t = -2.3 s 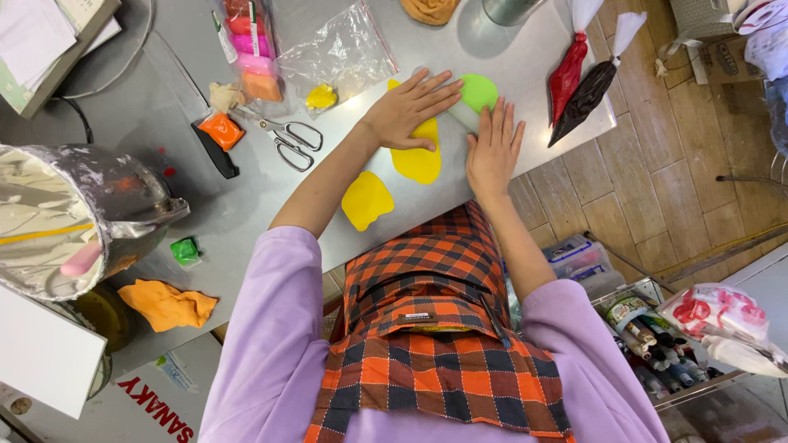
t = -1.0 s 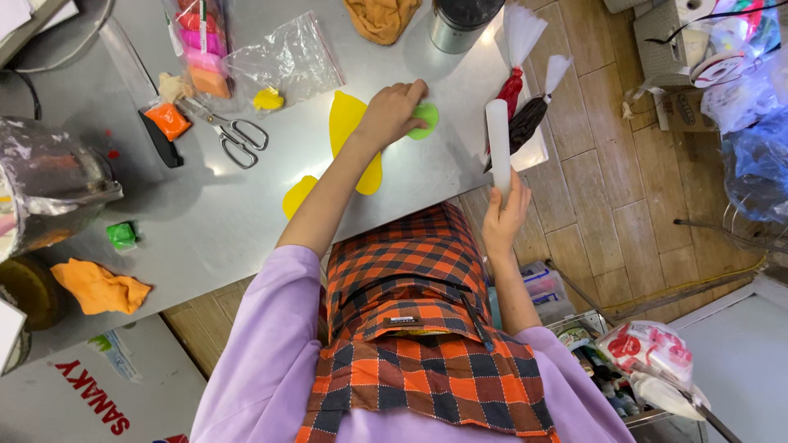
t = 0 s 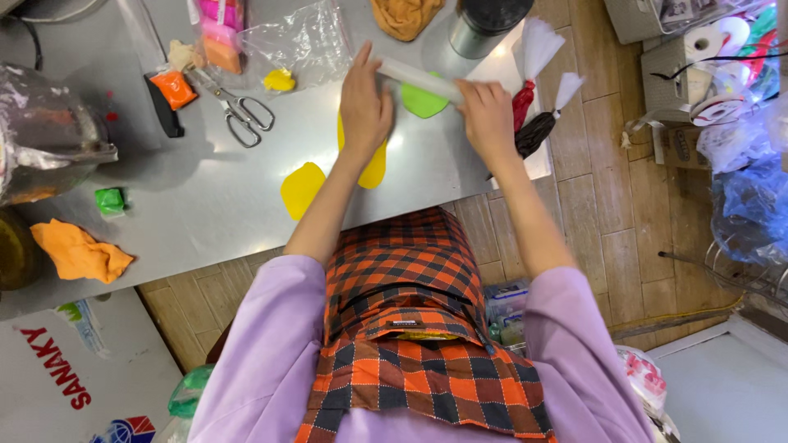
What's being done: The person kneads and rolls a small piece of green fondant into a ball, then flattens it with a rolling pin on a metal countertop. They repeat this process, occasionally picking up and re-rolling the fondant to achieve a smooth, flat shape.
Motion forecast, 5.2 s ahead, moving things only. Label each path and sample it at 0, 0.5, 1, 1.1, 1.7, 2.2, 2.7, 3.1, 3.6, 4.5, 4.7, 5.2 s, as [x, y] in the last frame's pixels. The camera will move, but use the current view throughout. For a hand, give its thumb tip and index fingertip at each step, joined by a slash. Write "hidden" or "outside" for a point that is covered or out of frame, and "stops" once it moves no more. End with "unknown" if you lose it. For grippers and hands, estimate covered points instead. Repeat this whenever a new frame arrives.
light green fondant piece: [424, 98] [426, 98] [417, 99] [418, 101] [414, 89] [425, 110] [404, 137] [423, 213] [412, 230] [456, 246] [440, 235] [443, 236]
white rolling pin: [422, 81] [429, 93] [410, 103] [413, 105] [429, 68] [476, 151] [467, 116] [476, 111] stops
left hand: [389, 92]/[387, 64] [394, 117]/[407, 73] [388, 135]/[391, 97] [391, 132]/[392, 94] [420, 137]/[426, 108] [424, 114]/[428, 95] [381, 105]/[402, 93] [406, 180]/[449, 158] [405, 243]/[402, 156] [344, 257]/[415, 137] [388, 258]/[433, 131] [410, 236]/[442, 129]
right hand: [461, 110]/[460, 84] [433, 117]/[452, 72] [420, 145]/[433, 106] [430, 135]/[439, 100] [463, 97]/[467, 84] [471, 187]/[469, 181] [443, 167]/[468, 144] [428, 185]/[458, 137] [439, 238]/[428, 176] [516, 273]/[501, 153] [520, 272]/[506, 154] [490, 257]/[509, 165]

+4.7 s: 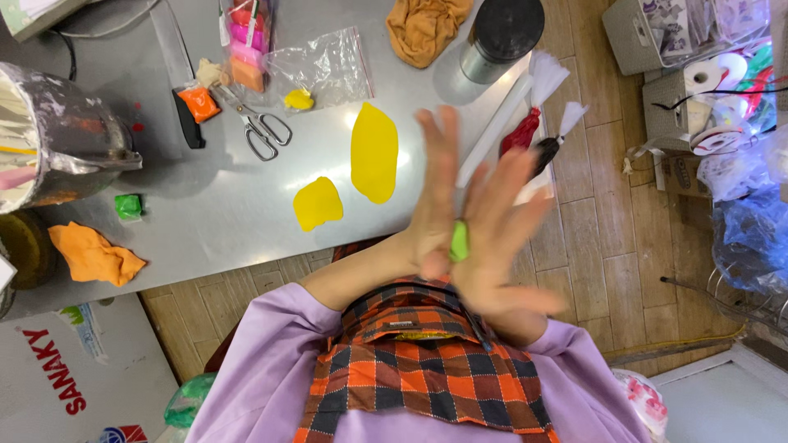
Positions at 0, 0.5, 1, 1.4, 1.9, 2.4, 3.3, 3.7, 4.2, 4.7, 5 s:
light green fondant piece: [459, 240] [465, 239] [467, 242] [452, 249] [466, 232] [469, 172] hidden hidden hidden hidden [457, 143]
white rolling pin: [494, 129] [494, 129] [494, 129] [494, 129] [494, 129] [494, 129] [488, 105] [527, 123] [483, 126] [468, 125] [477, 127]
left hand: [409, 261]/[456, 139] [431, 240]/[464, 138] [430, 221]/[483, 154] [437, 295]/[447, 158] [454, 233]/[461, 109] [464, 180]/[468, 156] [473, 99]/[455, 58] [447, 97]/[442, 76] [449, 104]/[445, 70] [444, 95]/[435, 63] [427, 98]/[427, 75]
right hand: [539, 277]/[525, 164] [509, 263]/[526, 175] [555, 286]/[559, 170] [512, 295]/[533, 161] [560, 218]/[517, 119] [538, 151]/[527, 111] [453, 151]/[502, 108] [503, 180]/[513, 155] [458, 172]/[465, 141] [438, 161]/[452, 131] [442, 173]/[456, 143]

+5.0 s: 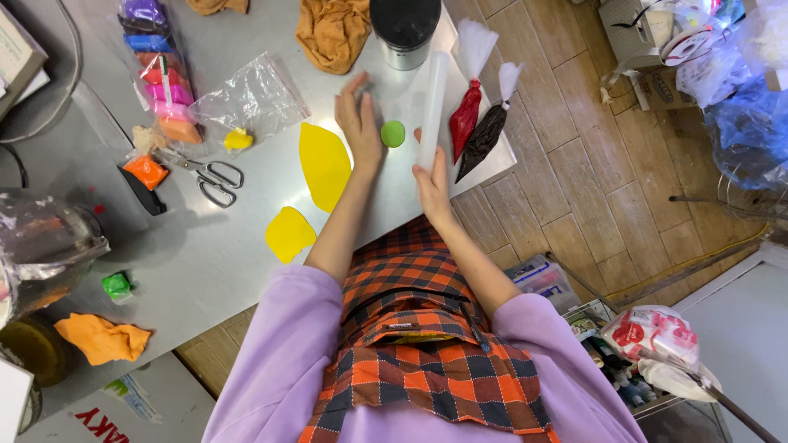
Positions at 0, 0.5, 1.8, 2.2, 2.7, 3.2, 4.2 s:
light green fondant piece: [393, 133] [393, 133] [393, 133] [393, 133] [393, 133] [605, 175] [594, 173]
white rolling pin: [431, 118] [325, 207] [354, 250] [490, 246] [570, 171] [583, 162] [625, 190]
red piping bag: [465, 111] [442, 155] hidden hidden hidden hidden hidden
dark brown piping bag: [483, 137] [457, 157] hidden hidden hidden hidden hidden
left hand: [374, 101]/[369, 77] [341, 203]/[336, 205] [332, 264]/[339, 242] [448, 225]/[446, 205] [521, 165]/[502, 132] [547, 177]/[516, 141] [535, 142]/[528, 136]
right hand: [412, 170]/[419, 136] [408, 155]/[437, 125] [420, 271]/[450, 253] [459, 240]/[467, 224] [546, 167]/[545, 147] [561, 160]/[565, 122] [626, 163]/[615, 159]

